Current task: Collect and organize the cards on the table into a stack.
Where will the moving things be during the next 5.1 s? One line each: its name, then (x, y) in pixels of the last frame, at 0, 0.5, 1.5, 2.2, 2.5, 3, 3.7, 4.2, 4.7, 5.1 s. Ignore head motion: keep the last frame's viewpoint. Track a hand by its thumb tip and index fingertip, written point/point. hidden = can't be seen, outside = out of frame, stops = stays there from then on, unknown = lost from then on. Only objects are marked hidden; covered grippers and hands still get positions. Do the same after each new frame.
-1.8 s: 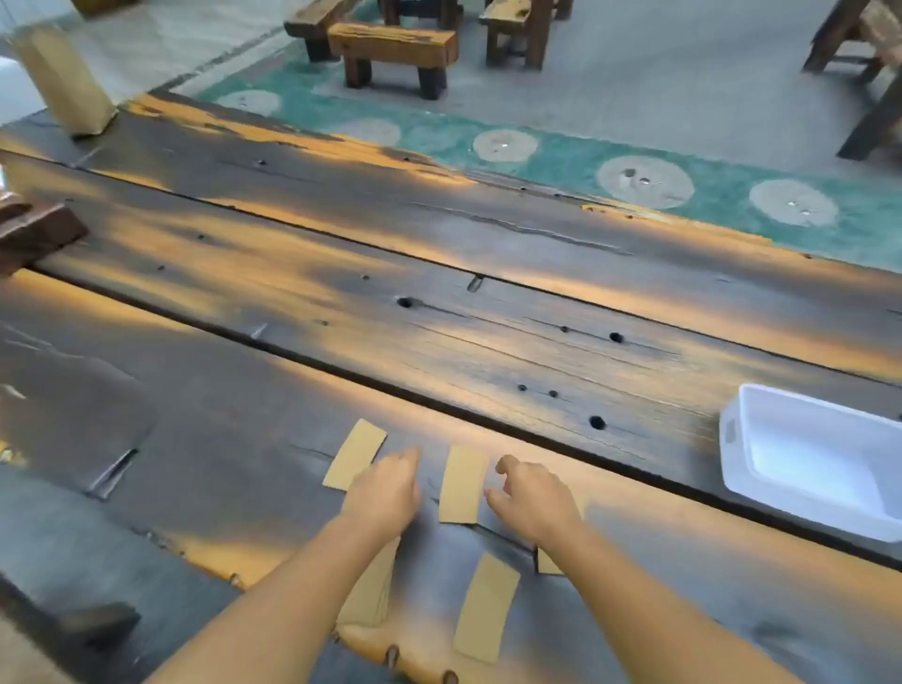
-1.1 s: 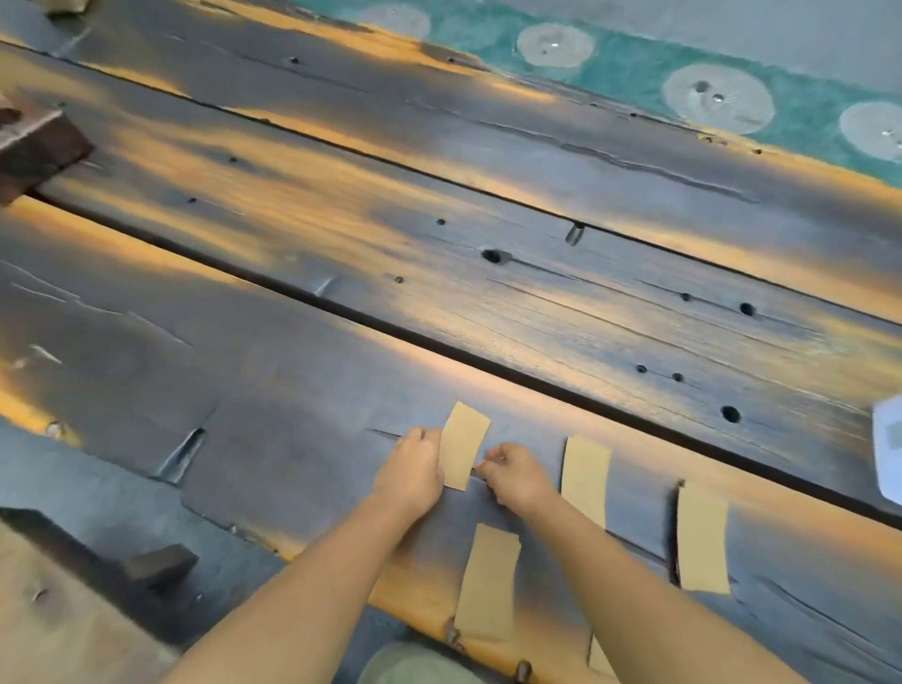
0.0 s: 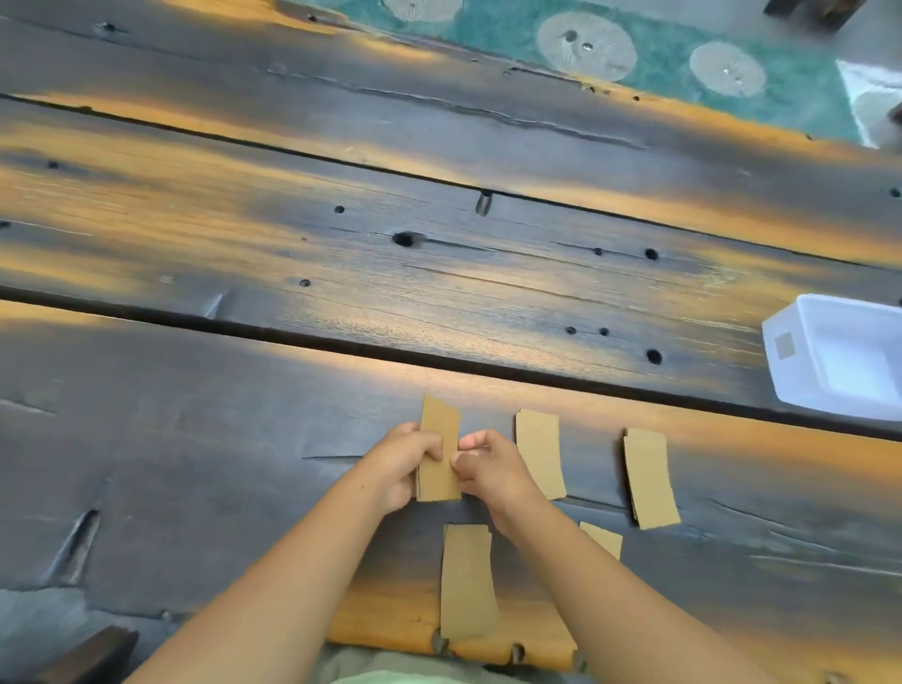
stack of brown cardboard cards: (438, 450) (484, 456) (497, 452) (550, 473) (594, 484) (620, 469) (632, 473) (635, 482) (622, 489) (563, 546)
small pile of brown cards: (540, 453) (540, 453) (535, 465) (569, 475) hidden hidden hidden hidden hidden hidden
small pile of brown cards: (651, 478) (651, 478) (651, 478) (651, 478) (651, 478) (642, 476) (638, 479) (650, 484) (664, 463) (571, 525)
left hand: (435, 460)/(446, 441) (491, 456)/(507, 446) (509, 444)/(512, 430) (584, 434)/(577, 452) (614, 458)/(612, 465) (629, 479)/(630, 471) (638, 477)/(644, 468) (644, 486)/(649, 472) (646, 439)/(629, 452) (584, 495)/(586, 492)
right hand: (456, 459)/(460, 448) (512, 462)/(515, 457) (549, 456)/(548, 453) (578, 458)/(575, 453) (613, 463)/(604, 466) (663, 478)/(657, 466) (668, 476)/(667, 465) (666, 476)/(681, 469) (689, 465)/(684, 459) (590, 520)/(576, 518)

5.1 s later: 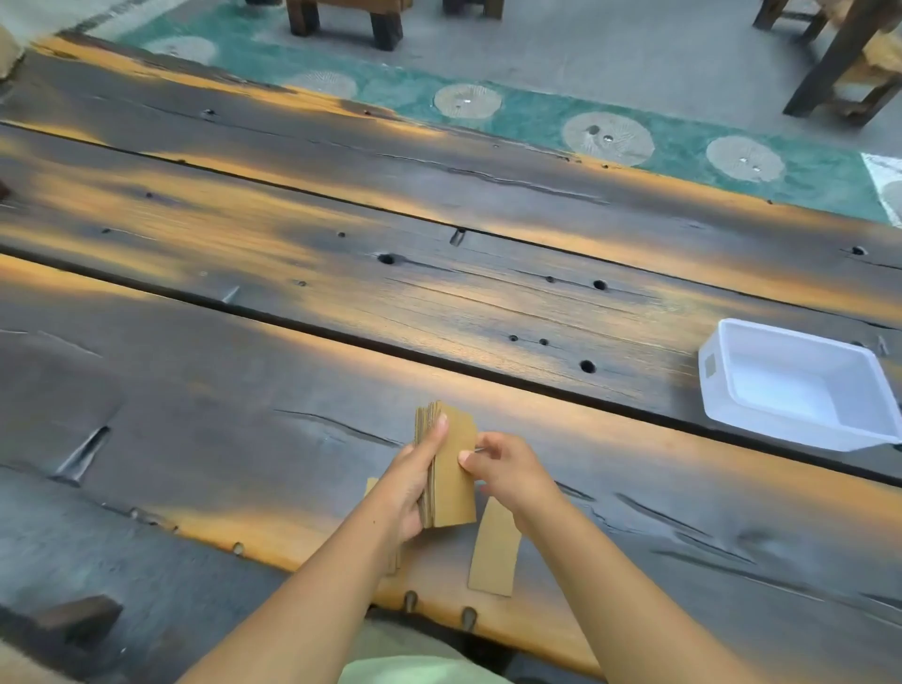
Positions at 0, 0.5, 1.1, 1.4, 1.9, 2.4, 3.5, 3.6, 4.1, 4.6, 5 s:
stack of brown cardboard cards: (431, 467) (346, 490) (325, 532) (324, 526) (321, 518) (319, 479) (459, 541) (463, 541) (453, 533) (456, 487) (489, 478)
small pile of brown cards: (386, 536) (386, 536) (386, 536) (377, 526) (369, 528) (345, 488) hidden hidden hidden hidden hidden
small pile of brown cards: (495, 549) (495, 549) (495, 549) (495, 549) (495, 549) (495, 549) (495, 549) (499, 544) (498, 547) (497, 501) hidden
left hand: (445, 419)/(468, 438) (373, 457)/(385, 475) (354, 517)/(355, 516) (348, 501)/(347, 514) (345, 490)/(345, 501) (347, 447)/(362, 471) (490, 535)/(466, 513) (493, 532)/(466, 512) (479, 528)/(466, 514) (480, 474)/(480, 475) (509, 460)/(506, 460)
right hand: (461, 453)/(451, 452) (369, 473)/(392, 420) (388, 517)/(403, 493) (398, 521)/(417, 514) (386, 533)/(387, 529) (366, 491)/(360, 484) (524, 553)/(534, 539) (519, 549)/(535, 533) (513, 550)/(513, 536) (500, 496)/(494, 482) (512, 465)/(516, 469)

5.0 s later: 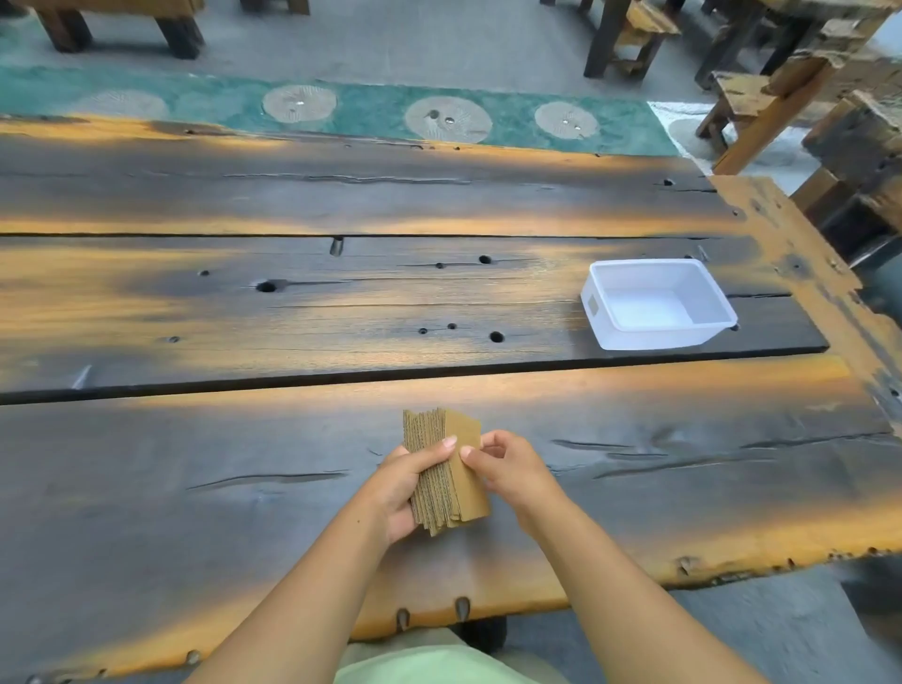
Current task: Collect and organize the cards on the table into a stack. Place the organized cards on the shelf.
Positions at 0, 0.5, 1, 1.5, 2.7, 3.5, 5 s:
stack of brown cardboard cards: (444, 471) (505, 482) (836, 672) outside hidden hidden hidden
left hand: (458, 448)/(454, 449) (530, 464)/(536, 472) outside outside unknown
right hand: (462, 451)/(466, 454) (524, 468)/(537, 435) outside/(885, 602) outside unknown

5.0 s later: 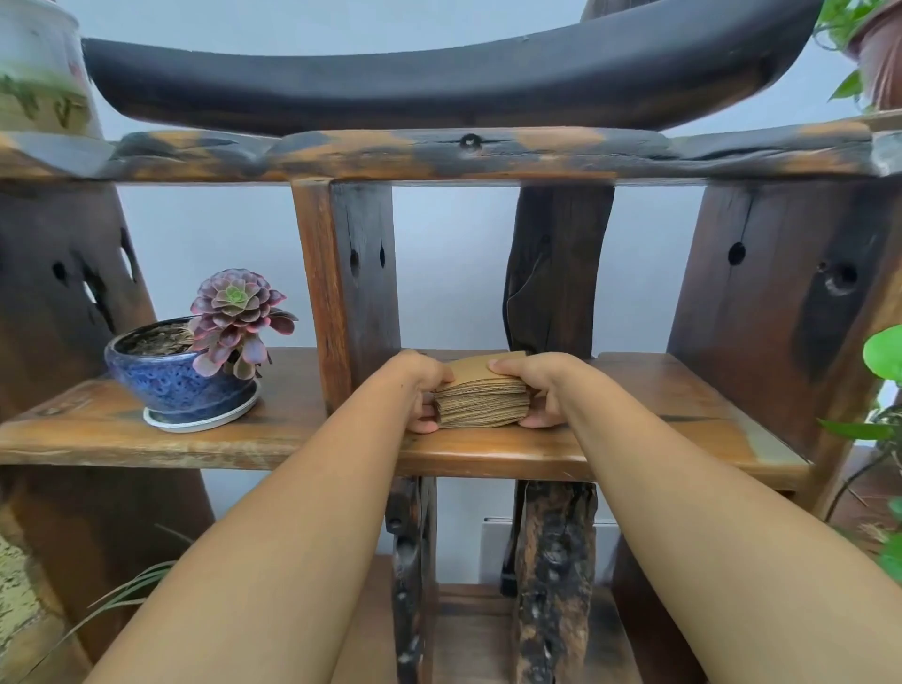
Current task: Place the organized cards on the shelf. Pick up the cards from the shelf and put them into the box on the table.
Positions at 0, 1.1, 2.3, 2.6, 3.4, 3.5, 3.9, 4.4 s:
stack of brown cardboard cards: (481, 386) (393, 616) hidden hidden hidden hidden hidden hidden
left hand: (451, 380)/(445, 388) (376, 615)/(352, 569) unknown
right hand: (486, 369)/(512, 385) (413, 622)/(416, 568) unknown

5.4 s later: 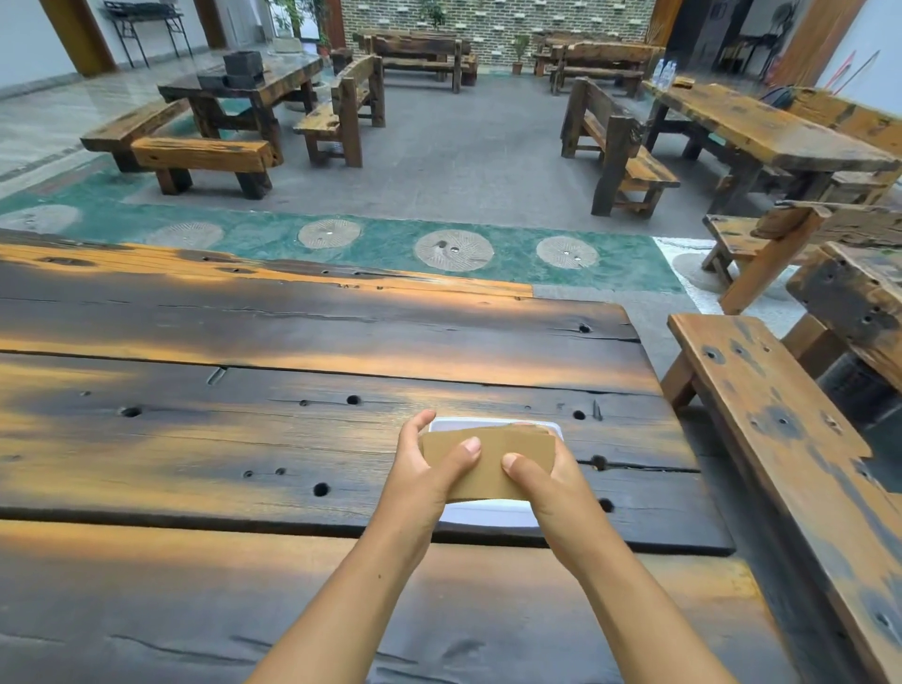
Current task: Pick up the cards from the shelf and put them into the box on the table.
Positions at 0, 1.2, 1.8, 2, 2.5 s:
left hand: (481, 447)/(444, 405) (480, 453)/(481, 449) stops
right hand: (503, 460)/(501, 433) (515, 450)/(513, 439) (503, 454)/(511, 459) stops

